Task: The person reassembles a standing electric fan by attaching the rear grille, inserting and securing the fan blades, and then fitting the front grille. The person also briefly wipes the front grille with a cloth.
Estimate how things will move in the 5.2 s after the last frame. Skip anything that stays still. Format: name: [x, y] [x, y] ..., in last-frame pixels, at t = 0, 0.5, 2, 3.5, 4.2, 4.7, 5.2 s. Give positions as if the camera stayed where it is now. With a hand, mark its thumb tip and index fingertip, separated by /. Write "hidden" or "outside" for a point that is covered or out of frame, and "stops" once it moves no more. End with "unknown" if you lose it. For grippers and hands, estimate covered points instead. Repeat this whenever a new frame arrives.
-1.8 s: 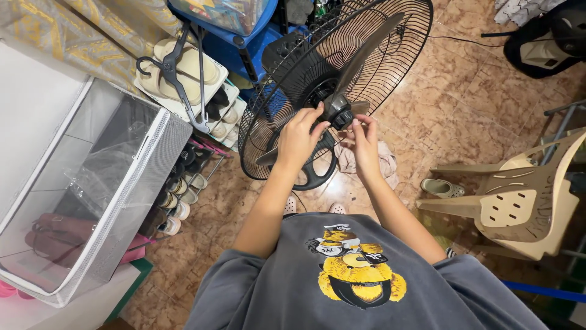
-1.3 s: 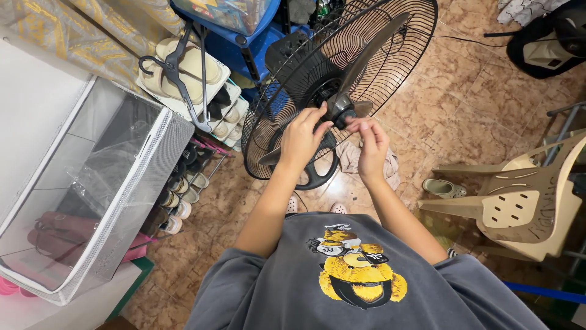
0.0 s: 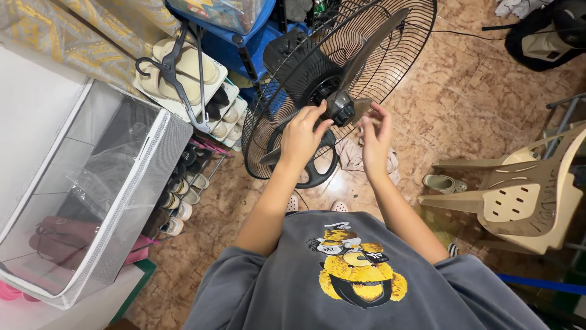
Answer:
grey three-blade fan propeller: [338, 101] [338, 101] [347, 93] [335, 98] [334, 100] stops
left hand: [331, 122]/[324, 106] [330, 122]/[323, 107] [347, 102]/[338, 89] [298, 141]/[285, 144] stops
right hand: [363, 121]/[366, 111] [343, 115]/[351, 114] [358, 105]/[354, 113] [341, 106]/[352, 107] stops

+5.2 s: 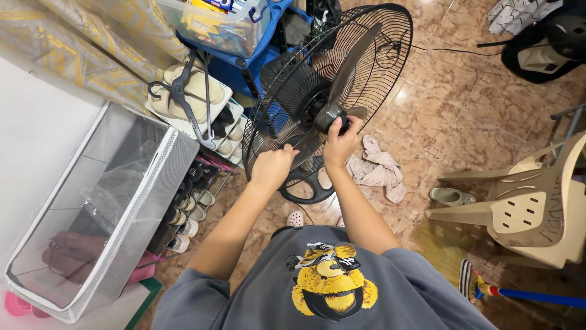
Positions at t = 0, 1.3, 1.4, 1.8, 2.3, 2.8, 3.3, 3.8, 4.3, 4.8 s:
left hand: [298, 152]/[286, 157] [281, 151]/[278, 148] [280, 151]/[279, 140] [240, 155]/[223, 138] [200, 160]/[219, 130] [238, 143]/[240, 124] [241, 144]/[242, 126] [283, 158]/[267, 146] [293, 126]/[287, 121] [271, 130]/[271, 145]
right hand: [338, 118]/[346, 117] [353, 119]/[353, 113] [349, 128]/[349, 116] [400, 85]/[415, 55] [345, 181]/[337, 173] [362, 100]/[363, 89] [351, 105]/[353, 96] [364, 107]/[361, 98] [373, 89]/[375, 59] [376, 86]/[381, 75]

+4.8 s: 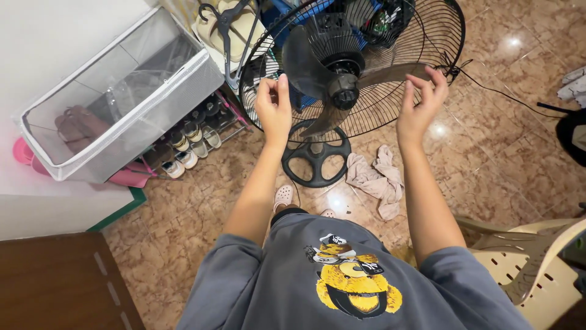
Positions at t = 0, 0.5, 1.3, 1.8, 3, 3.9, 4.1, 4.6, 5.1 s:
left hand: [286, 77]/[281, 93] [277, 92]/[272, 75] [285, 26]/[289, 52] [306, 103]/[312, 72] outside outside outside outside outside
right hand: [407, 84]/[416, 74] [413, 115]/[422, 106] [412, 189]/[419, 180] [391, 180]/[399, 168] outside outside outside outside outside

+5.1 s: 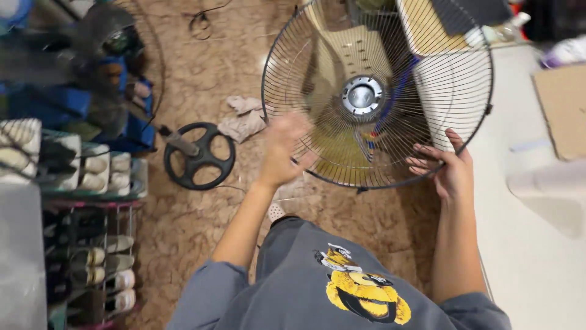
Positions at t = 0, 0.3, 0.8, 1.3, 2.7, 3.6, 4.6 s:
black wire front grille: [374, 92] [247, 123] [155, 117] [185, 104] [130, 97] outside outside
pale pink cloth: [244, 119] [244, 119] [244, 119] [244, 119] [225, 53] [155, 165] [120, 135]
left hand: [308, 151]/[296, 127] [265, 186]/[259, 181] [200, 161]/[189, 173] [205, 148]/[196, 154] [123, 175]/[146, 175] [67, 222]/[94, 208] [61, 304]/[83, 280]
right hand: [437, 154]/[447, 131] [346, 114]/[347, 115] [260, 98]/[270, 113] [259, 125]/[261, 124] [229, 73]/[222, 50] [151, 199]/[144, 189] [129, 154]/[117, 155]

